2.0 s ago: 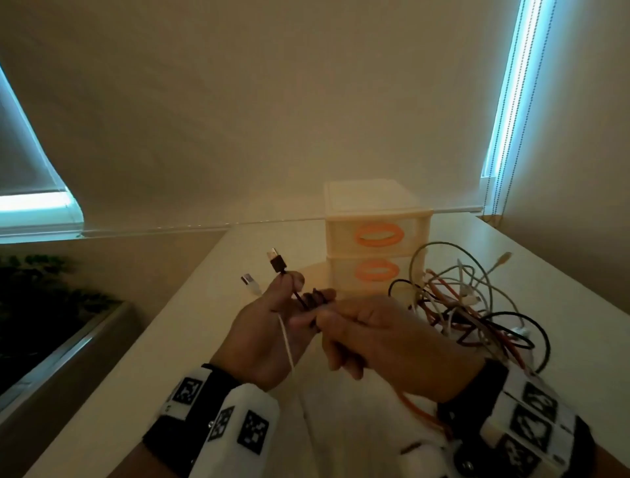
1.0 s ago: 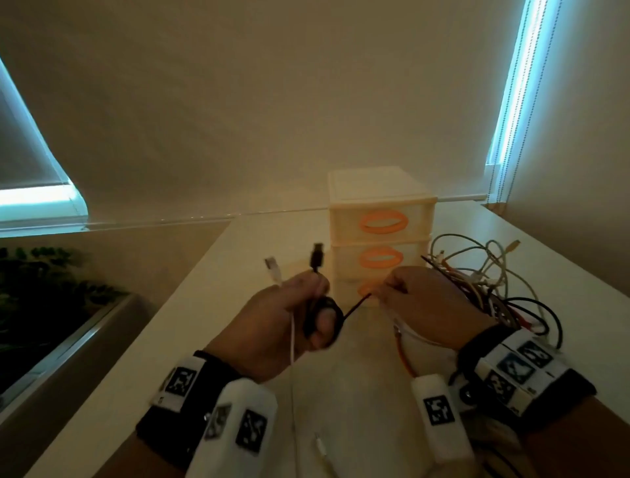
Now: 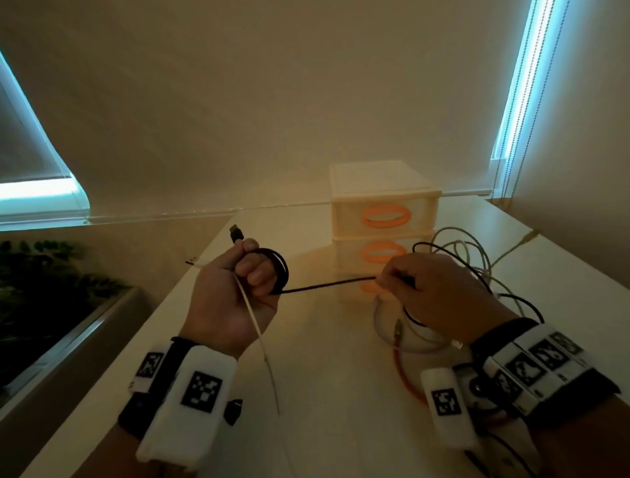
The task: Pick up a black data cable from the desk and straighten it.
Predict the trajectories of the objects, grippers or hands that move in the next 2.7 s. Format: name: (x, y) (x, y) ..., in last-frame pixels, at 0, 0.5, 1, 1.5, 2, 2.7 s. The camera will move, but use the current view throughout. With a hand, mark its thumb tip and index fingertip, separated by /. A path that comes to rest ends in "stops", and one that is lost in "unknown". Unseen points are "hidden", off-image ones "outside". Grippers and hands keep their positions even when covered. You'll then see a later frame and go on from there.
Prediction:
black data cable: (285, 288) (327, 294) (318, 287) (284, 276) (335, 321) (304, 260)
white data cable: (264, 350) (308, 363) (292, 357) (265, 344) (304, 360) (285, 311)
tangled bundle of cables: (463, 291) (455, 296) (435, 293) (413, 299) (402, 310) (387, 305)
left hand: (249, 243)/(251, 250) (307, 261)/(318, 277) (278, 255)/(280, 264) (237, 237)/(242, 244) (330, 273)/(344, 295) (285, 236)/(293, 247)
right hand: (380, 277)/(385, 288) (347, 285)/(346, 294) (356, 288)/(359, 295) (397, 310)/(385, 283) (381, 306)/(383, 298) (400, 314)/(384, 306)

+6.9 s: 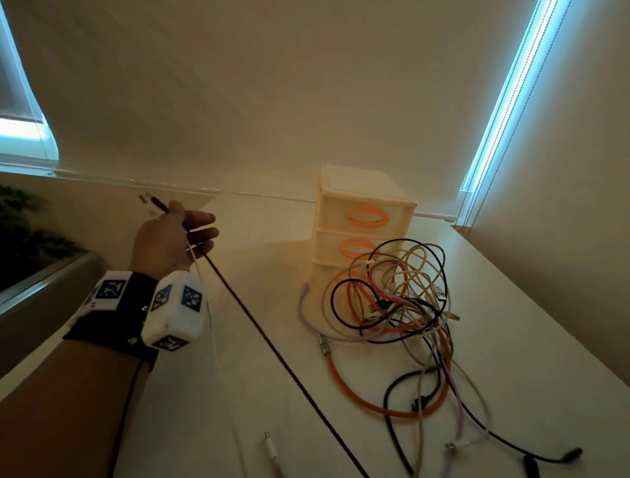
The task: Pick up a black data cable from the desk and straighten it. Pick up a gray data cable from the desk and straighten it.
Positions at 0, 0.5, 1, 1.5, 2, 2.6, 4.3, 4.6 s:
black data cable: (281, 360) (331, 341) (347, 348) (302, 343) (305, 347) hidden hidden hidden
white data cable: (209, 315) (262, 306) (293, 332) (296, 352) (292, 359) hidden hidden hidden
left hand: (174, 203)/(208, 219) (273, 224)/(295, 256) (321, 251)/(336, 294) (323, 266)/(324, 302) (289, 223)/(321, 236) unknown

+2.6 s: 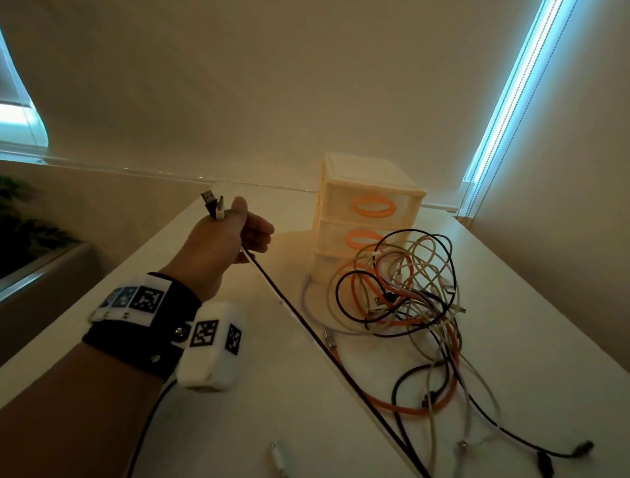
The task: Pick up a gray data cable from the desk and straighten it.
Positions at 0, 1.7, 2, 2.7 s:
tangled bundle of cables: (402, 296) (402, 296) (392, 294) (378, 290)

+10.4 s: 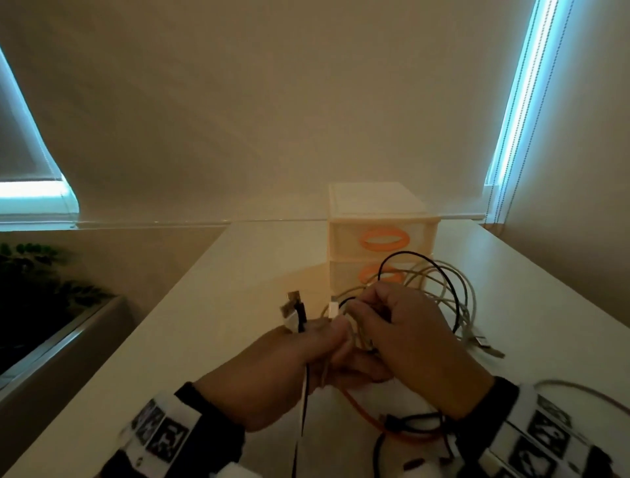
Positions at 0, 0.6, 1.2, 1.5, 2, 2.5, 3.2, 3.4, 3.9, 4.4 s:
black data cable: (305, 394) (254, 383) (273, 394) (309, 393) (289, 421) (185, 376) (273, 430) (259, 416) (275, 416) (279, 420)
white data cable: (302, 399) (247, 378) (269, 394) (305, 393) (279, 390) (172, 366) (269, 390) (249, 378) (274, 405) (268, 393)
gray data cable: (340, 330) (293, 310) (324, 322) (348, 354) (311, 339) (269, 298) (311, 356) (287, 337) (325, 372) (299, 330)
tangled bundle of cables: (418, 315) (418, 315) (415, 318) (432, 323) (395, 332) (402, 320) (425, 328) stops
left hand: (345, 316)/(355, 366) (232, 249)/(245, 260) (311, 282)/(315, 317) (338, 300)/(344, 341) (265, 266)/(274, 292) (148, 242)/(139, 255) (257, 262)/(267, 294) (233, 260)/(237, 282) (334, 316)/(316, 358) (251, 262)/(261, 284)
right hand: (349, 302)/(353, 315) (337, 334)/(344, 359) (373, 294)/(373, 314) (362, 303)/(366, 325) (363, 399)/(348, 344) (418, 357)/(406, 321) (332, 306)/(330, 284) (308, 348)/(293, 346) (370, 290)/(365, 310) (327, 344)/(320, 360)

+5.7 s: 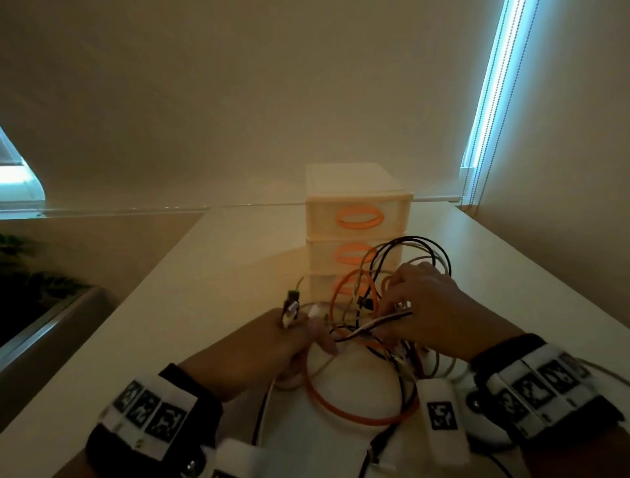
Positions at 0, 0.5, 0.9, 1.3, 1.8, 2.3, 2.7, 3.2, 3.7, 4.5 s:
black data cable: (263, 409) (248, 389) (232, 373) (266, 396) (255, 373) (273, 376) (268, 391) (256, 382) (270, 394) (214, 359)
white data cable: (266, 399) (245, 384) (227, 373) (264, 386) (249, 359) (270, 371) (261, 361) (247, 357) (268, 370) (206, 349)
gray data cable: (335, 336) (309, 305) (278, 255) (308, 296) (282, 320) (304, 333) (295, 290) (277, 259) (302, 293) (258, 235)
tangled bundle of cables: (384, 310) (379, 309) (379, 294) (357, 311) (355, 304) (377, 302) (360, 316) (356, 298) (365, 296) (358, 268)
left hand: (319, 313)/(330, 350) (298, 289)/(285, 321) (241, 240)/(245, 273) (298, 279)/(294, 312) (242, 245)/(261, 268) (313, 289)/(306, 333) (252, 249)/(285, 272) (224, 225)/(244, 266) (283, 264)/(286, 305) (179, 210)/(185, 231)
right hand: (369, 337)/(377, 323) (388, 317)/(385, 303) (421, 256)/(418, 256) (379, 279)/(364, 248) (316, 292)/(311, 310) (321, 280)/(323, 284) (332, 340)/(317, 304) (369, 309)/(381, 283) (392, 291)/(407, 261) (391, 260)/(415, 261)

